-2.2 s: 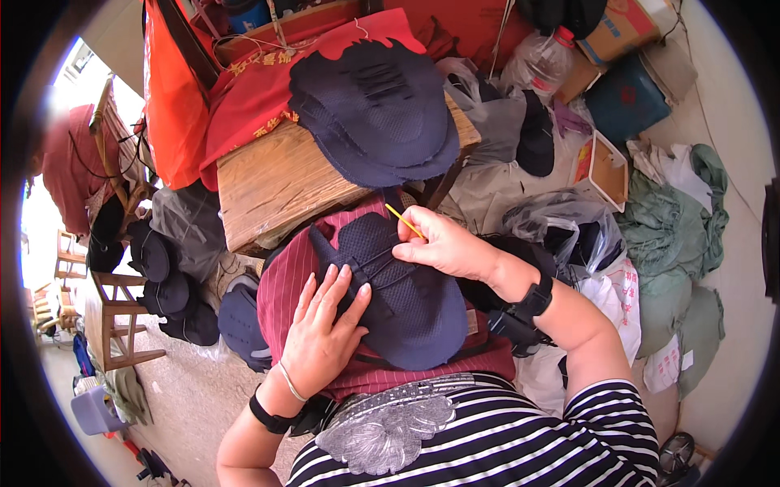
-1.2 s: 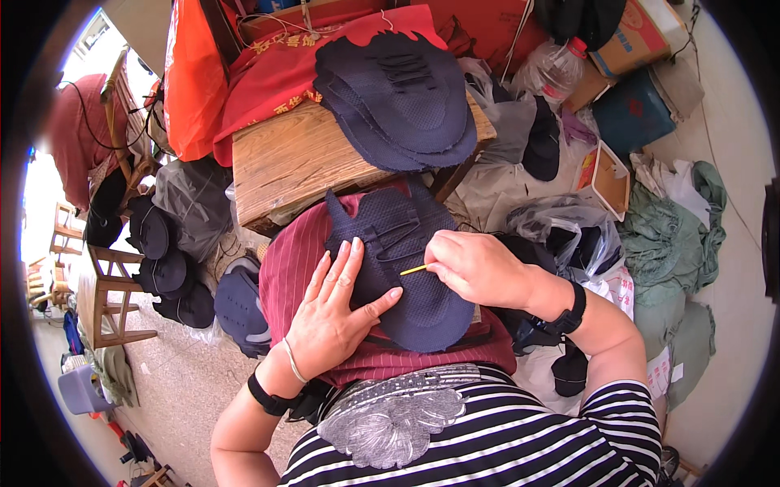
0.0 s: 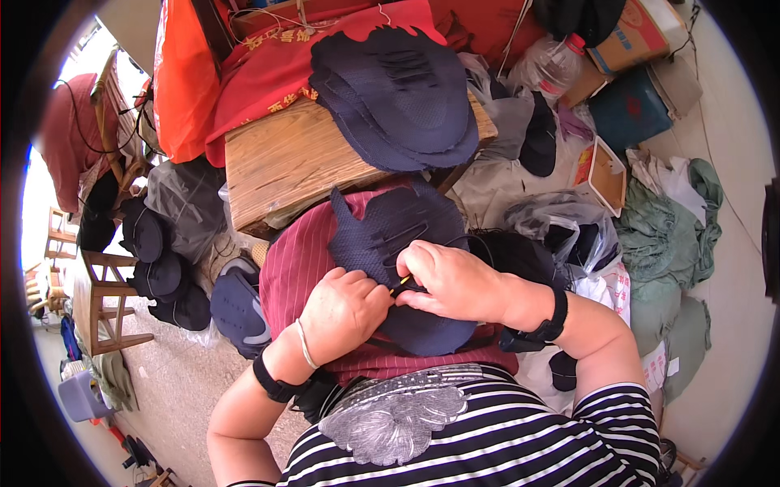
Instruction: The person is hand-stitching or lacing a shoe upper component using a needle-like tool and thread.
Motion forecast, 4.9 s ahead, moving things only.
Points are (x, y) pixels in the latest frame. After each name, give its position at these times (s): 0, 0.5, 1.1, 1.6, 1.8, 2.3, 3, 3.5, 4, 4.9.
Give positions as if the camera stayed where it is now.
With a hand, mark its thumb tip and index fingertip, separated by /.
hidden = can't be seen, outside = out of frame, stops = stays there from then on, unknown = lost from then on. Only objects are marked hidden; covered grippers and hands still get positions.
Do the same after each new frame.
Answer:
navy mesh shoe upper: (400, 258) (391, 269) (397, 265) (389, 270) (389, 270) (386, 271) (388, 247) (388, 247) (398, 264) (393, 263)
yellow lacing needle: (399, 286) (353, 318) hidden hidden hidden hidden (394, 340) (478, 232) (463, 209) (431, 265)
dark shoelace: (402, 241) (386, 286) (342, 297) (333, 299) (331, 299) (386, 259) (393, 239) (407, 263) (398, 256) (392, 253)
left hand: (387, 306)/(373, 309) (358, 332)/(351, 322) (246, 309)/(250, 312) (226, 307)/(230, 308) (222, 304)/(230, 304) (269, 328)/(280, 301) (320, 268)/(401, 277) (362, 337)/(388, 281) (397, 345)/(413, 303) (395, 345)/(418, 302)
right hand: (404, 302)/(407, 272) (401, 304)/(405, 272) (417, 278)/(419, 251) (424, 292)/(427, 246) (422, 293)/(427, 247) (427, 257)/(427, 244) (402, 334)/(388, 323) (493, 241)/(475, 241) (482, 214)/(470, 213) (440, 265)/(436, 263)

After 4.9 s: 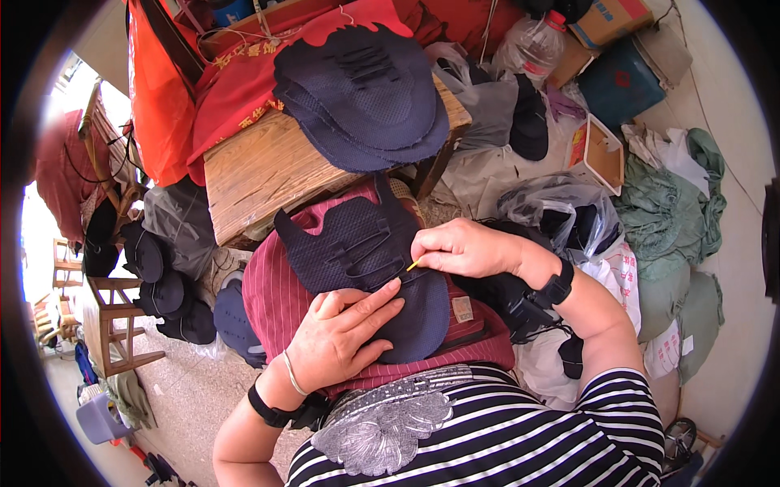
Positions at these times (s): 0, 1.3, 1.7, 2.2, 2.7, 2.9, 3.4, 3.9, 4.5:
yellow lacing needle: (413, 264) (386, 288) (364, 310) (353, 307) (275, 313) (272, 310) (259, 293) (326, 307) (342, 287)
dark shoelace: (372, 256) (371, 258) (381, 275) (380, 279) (367, 281) (363, 284) (368, 277) (369, 276) (374, 272)
left hand: (381, 348)/(399, 303) (380, 309)/(357, 316) (354, 335)/(330, 341) (340, 320)/(331, 314) (260, 317)/(265, 328) (257, 320)/(270, 333) (253, 296)/(261, 296) (313, 322)/(315, 316) (325, 296)/(326, 292)
right hand: (422, 264)/(418, 261) (396, 253)/(412, 268) (390, 259)/(409, 270) (390, 253)/(409, 269) (395, 248)/(406, 267) (394, 282)/(405, 267) (399, 282)/(410, 265) stops

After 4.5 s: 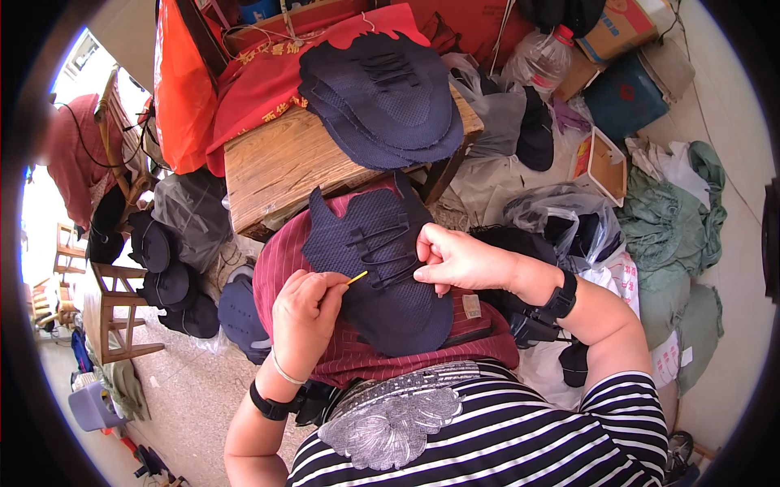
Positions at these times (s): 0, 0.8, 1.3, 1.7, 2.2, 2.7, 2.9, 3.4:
navy mesh shoe upper: (383, 268) (402, 280) (397, 281) (394, 273) (393, 273) (382, 270) (384, 270) (401, 279)
yellow lacing needle: (356, 279) (395, 266) (394, 268) (387, 264) (401, 263) (377, 267) (364, 267) (395, 237)
dark shoelace: (388, 265) (382, 253) (376, 253) (385, 269) (380, 265) (369, 267) (371, 265) (380, 268)
left hand: (339, 287)/(340, 283) (374, 278)/(371, 277) (372, 283)/(364, 284) (371, 282)/(359, 278) (387, 281)/(350, 263) (372, 303)/(345, 276) (371, 292)/(346, 272) (381, 299)/(358, 275)
right hand: (416, 275)/(426, 259) (401, 280)/(407, 252) (401, 273)/(399, 261) (410, 261)/(415, 250) (424, 271)/(447, 253) (386, 258)/(368, 247) (383, 259)/(364, 250) (394, 252)/(389, 249)

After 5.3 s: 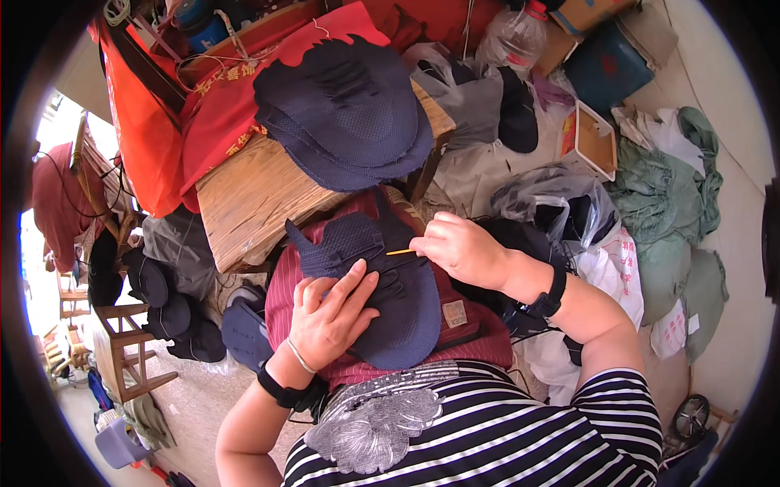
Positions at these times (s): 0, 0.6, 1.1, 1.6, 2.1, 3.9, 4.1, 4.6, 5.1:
navy mesh shoe upper: (384, 286) (380, 288) (381, 290) (377, 294) (372, 296) (366, 298) (367, 298) (364, 294) (365, 292)
yellow lacing needle: (400, 252) (372, 263) (367, 267) (364, 278) (354, 295) (344, 268) (344, 273) (335, 273) (319, 269)
dark shoelace: (384, 274) (380, 278) (378, 277) (376, 280) (367, 282) (355, 284) (358, 287) (352, 263) (348, 262)
left hand: (368, 315)/(373, 278) (363, 315)/(369, 278) (367, 282)/(347, 268) (359, 293)/(342, 304) (351, 310)/(334, 323) (338, 279)/(332, 265) (352, 278)/(347, 267) (331, 280)/(330, 282) (314, 276)/(313, 269)
right hand: (427, 257)/(419, 250) (398, 259)/(390, 249) (390, 244)/(385, 241) (368, 236)/(369, 244) (363, 241)/(369, 247) (356, 259)/(353, 253) (350, 267)/(348, 261) (364, 237)/(361, 235) (368, 238)/(366, 231)

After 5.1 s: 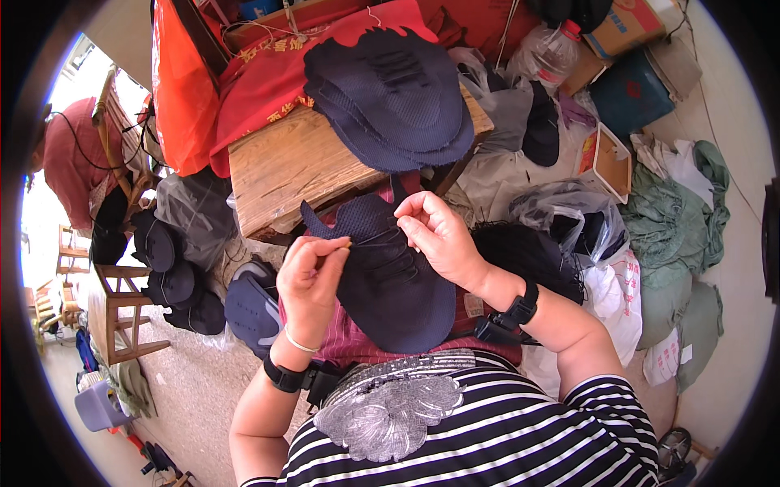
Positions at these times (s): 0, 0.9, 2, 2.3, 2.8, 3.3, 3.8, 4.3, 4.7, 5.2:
navy mesh shoe upper: (390, 274) (403, 266) (406, 279) (406, 279) (409, 274) (406, 270) (405, 270) (408, 281) (403, 272) (406, 274)
yellow lacing needle: (349, 245) (375, 244) (370, 244) (375, 248) (386, 209) (387, 206) (395, 196) (360, 232) (369, 216) (369, 231)
dark shoelace: (378, 241) (402, 253) (397, 271) (397, 271) (401, 248) (395, 249) (401, 241) (385, 256) (393, 256) (394, 247)
left hand: (342, 251)/(343, 244) (364, 252)/(367, 247) (363, 249)/(359, 243) (369, 253)/(364, 247) (396, 279)/(392, 266) (373, 281)/(368, 276) (377, 276)/(374, 259) (381, 279)/(377, 262) (376, 279)/(373, 265) (366, 254)/(368, 222)
right hand: (400, 220)/(399, 214) (416, 213)/(427, 204) (382, 245)/(377, 236) (385, 252)/(383, 242) (415, 215)/(411, 215) (414, 212)/(410, 213) (424, 204)/(422, 204) (389, 234)/(393, 223) (395, 222)/(396, 216) (402, 226)/(401, 222)

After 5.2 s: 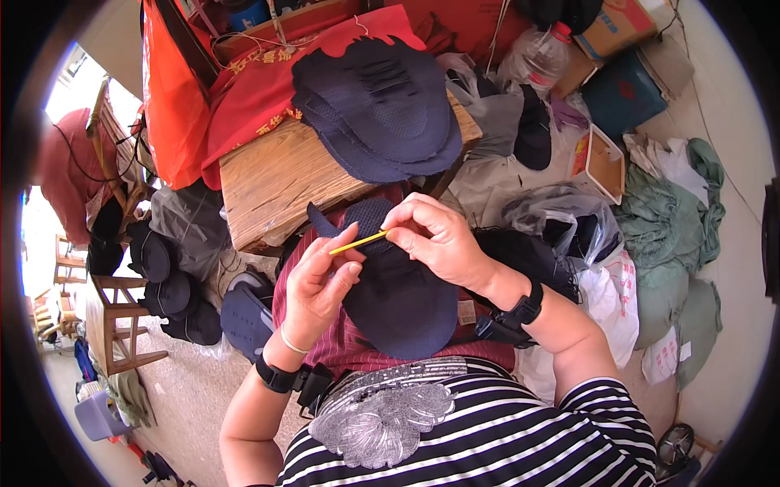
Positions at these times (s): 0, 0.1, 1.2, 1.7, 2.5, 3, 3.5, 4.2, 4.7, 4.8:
navy mesh shoe upper: (395, 282) (395, 282) (385, 281) (385, 283) (381, 284) stops
yellow lacing needle: (358, 242) (351, 252) (316, 265) (341, 255) (344, 268) (345, 275) (343, 267) (338, 265) (353, 247) (357, 244)
dark shoelace: (384, 258) (386, 268) (378, 265) (373, 267) (375, 273) (377, 276) (376, 277) (366, 277) (369, 270) (369, 269)
left hand: (356, 265)/(357, 234) (369, 264)/(370, 227) (334, 268)/(338, 262) (343, 279)/(338, 277) unknown
right hand: (391, 236)/(390, 232) (383, 243)/(384, 236) (395, 243)/(389, 230) (390, 259)/(383, 245) (390, 266)/(362, 257) (391, 263)/(367, 250) (392, 261)/(369, 248) (387, 263)/(362, 251) (384, 257)/(368, 237) (384, 256)/(370, 232)

